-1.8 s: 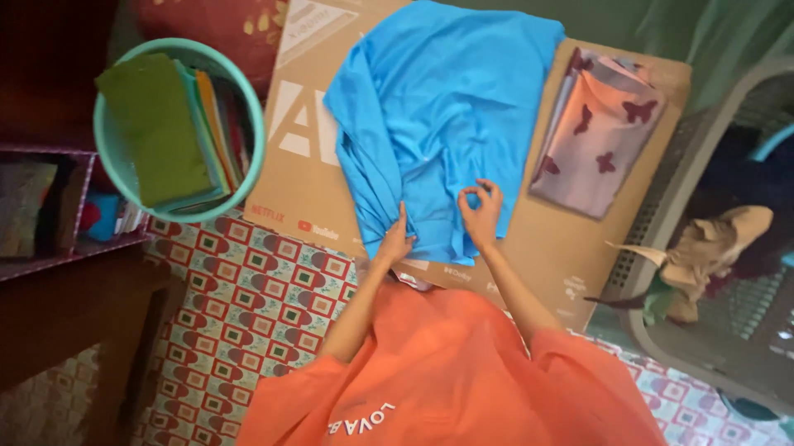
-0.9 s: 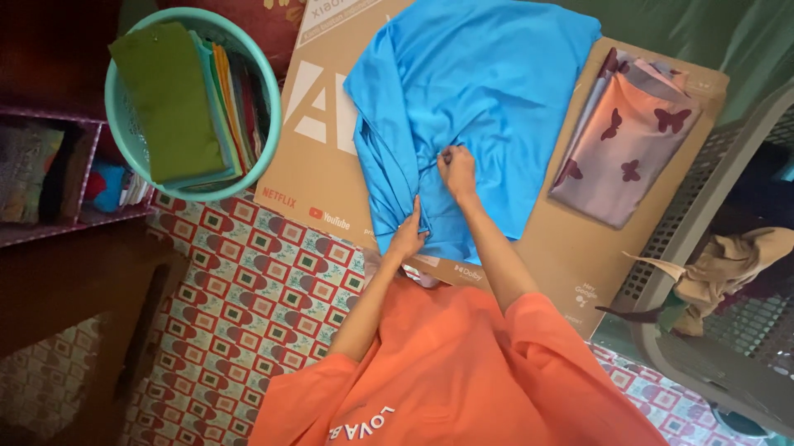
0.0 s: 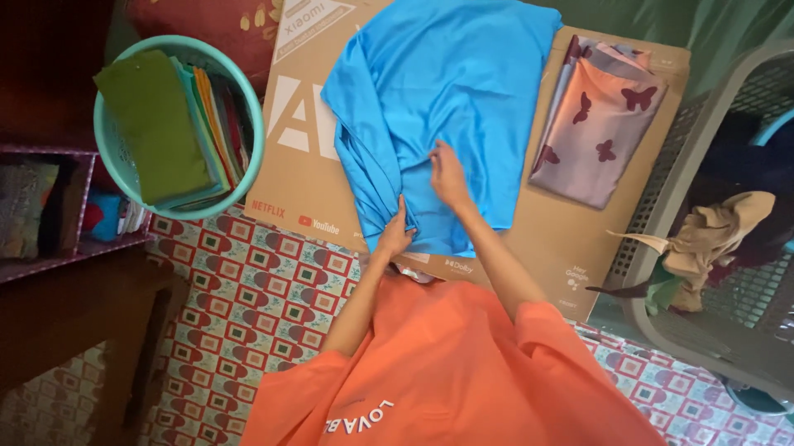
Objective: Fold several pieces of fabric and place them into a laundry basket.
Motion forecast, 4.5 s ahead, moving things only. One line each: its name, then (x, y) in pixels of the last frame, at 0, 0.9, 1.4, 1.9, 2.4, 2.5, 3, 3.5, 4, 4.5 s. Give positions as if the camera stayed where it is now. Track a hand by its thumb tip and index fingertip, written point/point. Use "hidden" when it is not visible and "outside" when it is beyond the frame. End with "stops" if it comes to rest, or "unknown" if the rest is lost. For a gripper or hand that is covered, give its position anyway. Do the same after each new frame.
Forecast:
bright blue satin cloth: (437, 121) (448, 116) (443, 119) (441, 118) (441, 117) (440, 117) (434, 122) (427, 119) (420, 108) (438, 127)
left hand: (415, 229)/(400, 192) (363, 226)/(345, 195) (358, 227)/(343, 193) (358, 230)/(343, 196) (357, 226)/(342, 191) (357, 227)/(341, 192) (356, 227)/(341, 191) (265, 186)/(264, 189) (156, 139)/(163, 133) (120, 127)/(129, 120)
right hand: (432, 158)/(430, 150) (409, 176)/(415, 159) (380, 196)/(384, 188) (378, 232)/(382, 221) (396, 265)/(400, 257) (382, 186)/(384, 168) (392, 279)/(401, 274) (535, 214)/(544, 198) (564, 194)/(561, 154) (630, 225)/(631, 212)

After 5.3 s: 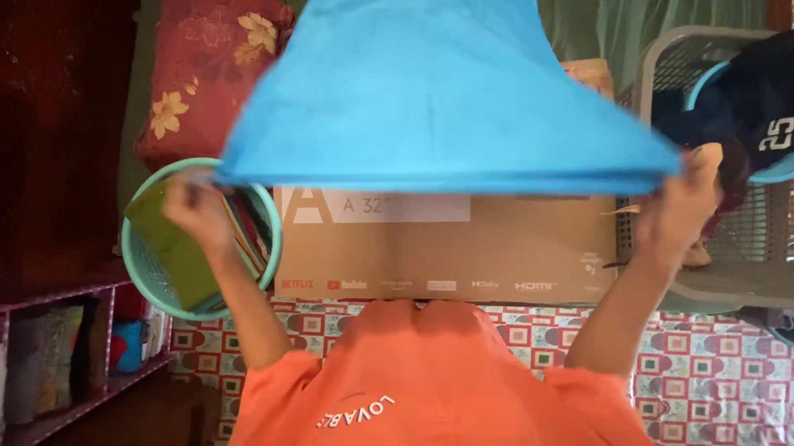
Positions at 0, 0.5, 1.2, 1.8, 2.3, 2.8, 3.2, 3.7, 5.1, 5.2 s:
bright blue satin cloth: (422, 99) (426, 187) (413, 167) (415, 155) (426, 209) (423, 202) (423, 194) (430, 191) (424, 202) (424, 201)
left hand: (202, 180)/(212, 178) (314, 284)/(309, 291) (292, 145)/(286, 143) (337, 202)/(345, 225) (322, 239)/(303, 244) (305, 172)/(285, 169) (357, 235)/(353, 210) (329, 225)/(329, 226) (362, 200)/(359, 197) (359, 193)/(356, 192)
right hand: (660, 165)/(675, 162) (562, 289)/(567, 282) (548, 130)/(558, 133) (513, 201)/(540, 222) (531, 269)/(538, 265) (540, 170)/(550, 179) (493, 226)/(495, 206) (523, 226)/(514, 209) (515, 213)/(513, 207) (522, 209)/(520, 203)

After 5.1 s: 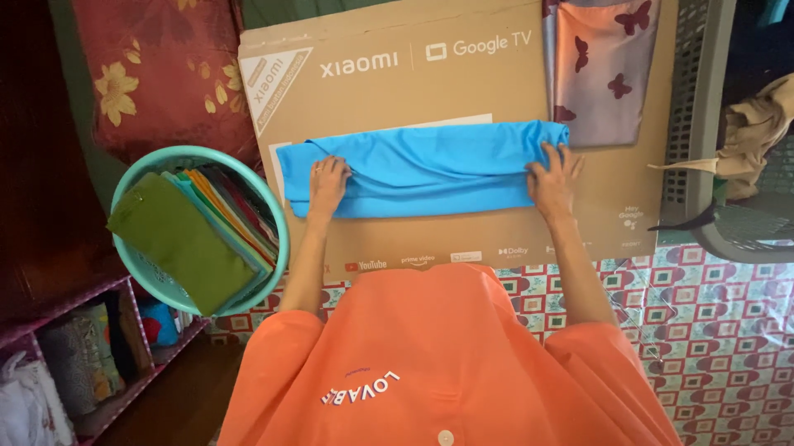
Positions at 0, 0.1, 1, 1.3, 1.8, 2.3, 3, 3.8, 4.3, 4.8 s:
bright blue satin cloth: (424, 170) (424, 169) (425, 176) (423, 178) (424, 182) (426, 184) stops
left hand: (354, 172)/(350, 170) (350, 166)/(345, 165) (336, 169)/(341, 188) (315, 180)/(321, 181) (306, 170)/(303, 185) (298, 179)/(281, 183) (335, 141)/(328, 153) (331, 157)/(326, 166) (306, 145)/(303, 152) (330, 187)/(313, 178)
right hand: (529, 174)/(527, 167) (538, 169)/(536, 163) (525, 169)/(515, 184) (543, 174)/(539, 176) (569, 164)/(549, 162) (583, 161)/(585, 172) (571, 136)/(572, 142) (576, 139)/(580, 148) (576, 150)/(587, 147) (565, 182)/(572, 173)

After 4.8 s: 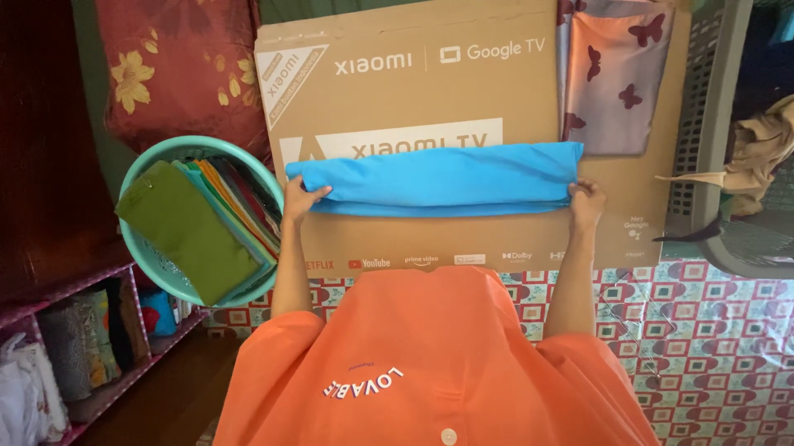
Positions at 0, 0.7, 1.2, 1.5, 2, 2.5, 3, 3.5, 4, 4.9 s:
bright blue satin cloth: (437, 181) (431, 180) (430, 182) (436, 180) (378, 180) (360, 180) (371, 186) (388, 204) (395, 202) (402, 203)
left hand: (334, 180)/(317, 170) (315, 167)/(294, 164) (377, 175)/(356, 151) (376, 173)/(354, 148) (320, 179)/(344, 167) (318, 174)/(297, 166) (314, 171)/(312, 166) (410, 211)/(408, 185) (362, 182)/(368, 163) (387, 214)/(384, 218)
right hand: (571, 182)/(578, 173) (578, 137)/(584, 144) (498, 168)/(514, 143) (546, 166)/(585, 165) (411, 177)/(444, 150) (399, 222)/(396, 216) (423, 186)/(432, 183) (429, 232)/(435, 207) (417, 226)/(427, 199) (417, 219)/(432, 201)

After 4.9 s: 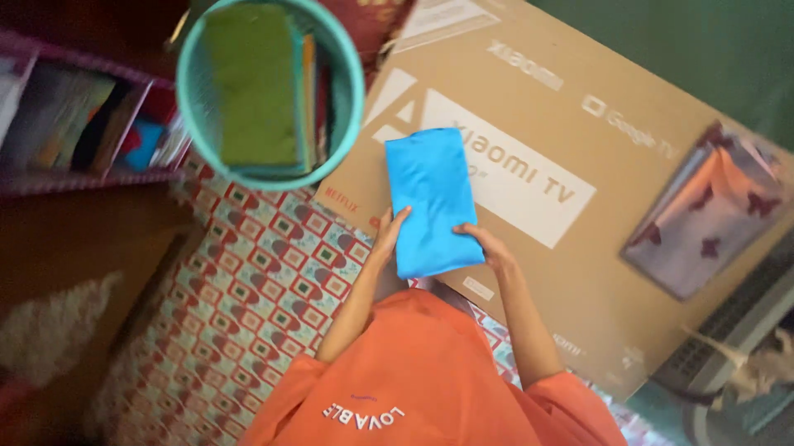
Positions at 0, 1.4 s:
bright blue satin cloth: (433, 202) (267, 72)
left hand: (416, 202)/(406, 202) (249, 121)/(242, 107)
right hand: (441, 227)/(456, 218) (270, 120)/(300, 111)

